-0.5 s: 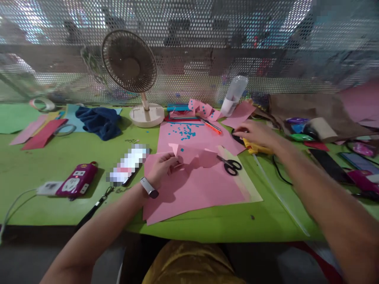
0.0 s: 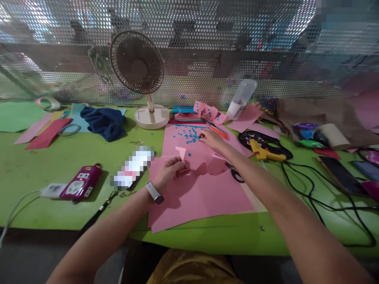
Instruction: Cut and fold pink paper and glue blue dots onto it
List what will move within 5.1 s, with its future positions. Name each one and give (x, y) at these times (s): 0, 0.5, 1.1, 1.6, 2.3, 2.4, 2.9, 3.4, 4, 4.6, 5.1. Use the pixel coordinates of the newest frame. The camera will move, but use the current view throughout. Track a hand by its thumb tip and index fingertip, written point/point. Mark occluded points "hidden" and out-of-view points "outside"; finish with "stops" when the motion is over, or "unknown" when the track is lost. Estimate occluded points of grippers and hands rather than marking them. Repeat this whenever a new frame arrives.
small blue paper dot: hidden hidden hidden (202, 135) (212, 136) (211, 139) (193, 164) stops
left hand: (188, 162)/(183, 164) (188, 162)/(183, 164) (189, 163)/(184, 164) (189, 162)/(183, 164) (189, 162)/(184, 163) (189, 162)/(185, 164) (191, 165)/(187, 165) (191, 166)/(185, 165) (191, 167)/(181, 160) (191, 167)/(181, 153) (191, 167)/(181, 153)
right hand: (197, 139)/(197, 134) (199, 139)/(198, 138) (198, 139)/(198, 140) (201, 135)/(203, 135) (213, 137)/(213, 131) (211, 144)/(209, 138) (195, 166)/(193, 164) (197, 164)/(194, 164) (196, 167)/(200, 167) (195, 168)/(196, 168) (195, 167)/(196, 168)

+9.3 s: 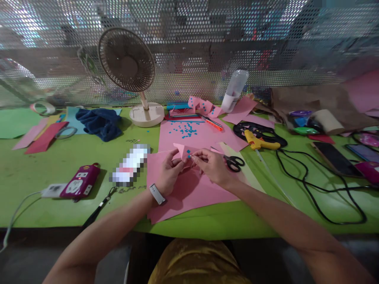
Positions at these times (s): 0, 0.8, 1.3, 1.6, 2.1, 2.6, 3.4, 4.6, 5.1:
folded pink paper strip: (195, 151) (194, 155) (193, 156) (193, 158) (196, 157) (192, 158) (194, 147) (170, 129) (173, 131)
small blue paper dot: (190, 156) (189, 158) (190, 158) (190, 158) (190, 159) (187, 154) (181, 147) (153, 134) (157, 136)
left hand: (188, 159)/(181, 150) (190, 159)/(181, 151) (191, 160)/(181, 149) (191, 161)/(184, 147) (192, 162)/(183, 148) (189, 157)/(182, 145) (183, 151)/(182, 155) (154, 137)/(155, 140) (158, 139)/(159, 142)
right hand: (192, 157)/(192, 158) (198, 150)/(196, 146) (194, 153)/(194, 157) (193, 154)/(193, 159) (196, 152)/(196, 155) (193, 156)/(193, 159) (221, 125)/(219, 128) unknown

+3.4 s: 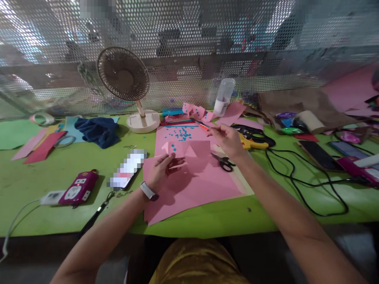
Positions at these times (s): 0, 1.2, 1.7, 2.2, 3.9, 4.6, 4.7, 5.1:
yellow hot glue gun: (249, 143) (249, 143) (249, 143) (243, 140) hidden (207, 160) stops
folded pink paper strip: (187, 149) (164, 134) (167, 135) (177, 138) (186, 147) stops
small blue paper dot: (175, 150) (148, 139) (152, 140) (164, 142) (178, 149) stops
left hand: (176, 154)/(176, 157) (149, 142)/(151, 144) (153, 143)/(154, 146) (166, 146)/(167, 149) (177, 154)/(182, 158) stops

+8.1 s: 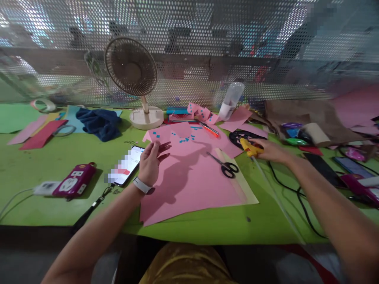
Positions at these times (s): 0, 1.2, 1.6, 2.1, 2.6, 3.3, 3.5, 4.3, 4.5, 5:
folded pink paper strip: (168, 133) (168, 134) (175, 139) (170, 135) (166, 133) (179, 147) (178, 147) (177, 147) (177, 146) (184, 152)
small blue paper dot: (158, 136) (159, 136) (167, 143) (162, 139) (156, 136) (173, 147) (172, 147) (173, 146) (172, 146) (178, 151)
small blue paper dot: hidden hidden (204, 136) (199, 133) (197, 139) (185, 145) (183, 144) (178, 139) (176, 137) (187, 155)
left hand: (160, 141)/(161, 144) (160, 140)/(162, 145) (169, 147)/(171, 151) (164, 143)/(166, 147) (158, 140)/(160, 143) (174, 151)/(178, 154) (173, 150)/(177, 154) (174, 151)/(177, 155) (173, 151)/(176, 154) (180, 155)/(182, 159)
right hand: (253, 155)/(248, 142) (190, 133)/(190, 133) (202, 136)/(203, 139) (197, 134)/(198, 135) (198, 139)/(198, 136) (186, 146)/(187, 142) (184, 147)/(184, 143) (178, 142)/(179, 140) (176, 139)/(175, 136) (187, 157)/(186, 154)

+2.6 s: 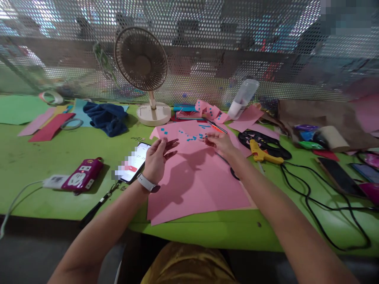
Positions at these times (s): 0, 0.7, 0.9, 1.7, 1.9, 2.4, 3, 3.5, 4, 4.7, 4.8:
folded pink paper strip: (176, 131) (189, 146) (188, 146) (187, 146) (187, 145) (194, 152) (202, 156) stops
small blue paper dot: (166, 133) (183, 146) (182, 145) (183, 145) (182, 145) (188, 150) (196, 155) stops
small blue paper dot: (205, 138) (195, 144) (194, 143) (188, 138) (187, 135) (198, 155) (204, 159) (203, 159) (201, 160) stops
left hand: (168, 138)/(169, 141) (184, 150)/(187, 153) (184, 149)/(187, 153) (184, 150)/(186, 154) (184, 150)/(185, 153) (190, 155)/(191, 159) (197, 161)/(198, 164) stops
right hand: (207, 138)/(207, 135) (197, 145)/(197, 141) (195, 146)/(195, 142) (189, 140)/(189, 138) (186, 138)/(186, 134) (198, 157)/(197, 153) (206, 161)/(205, 159) (205, 161)/(203, 159) (203, 162)/(202, 161) stops

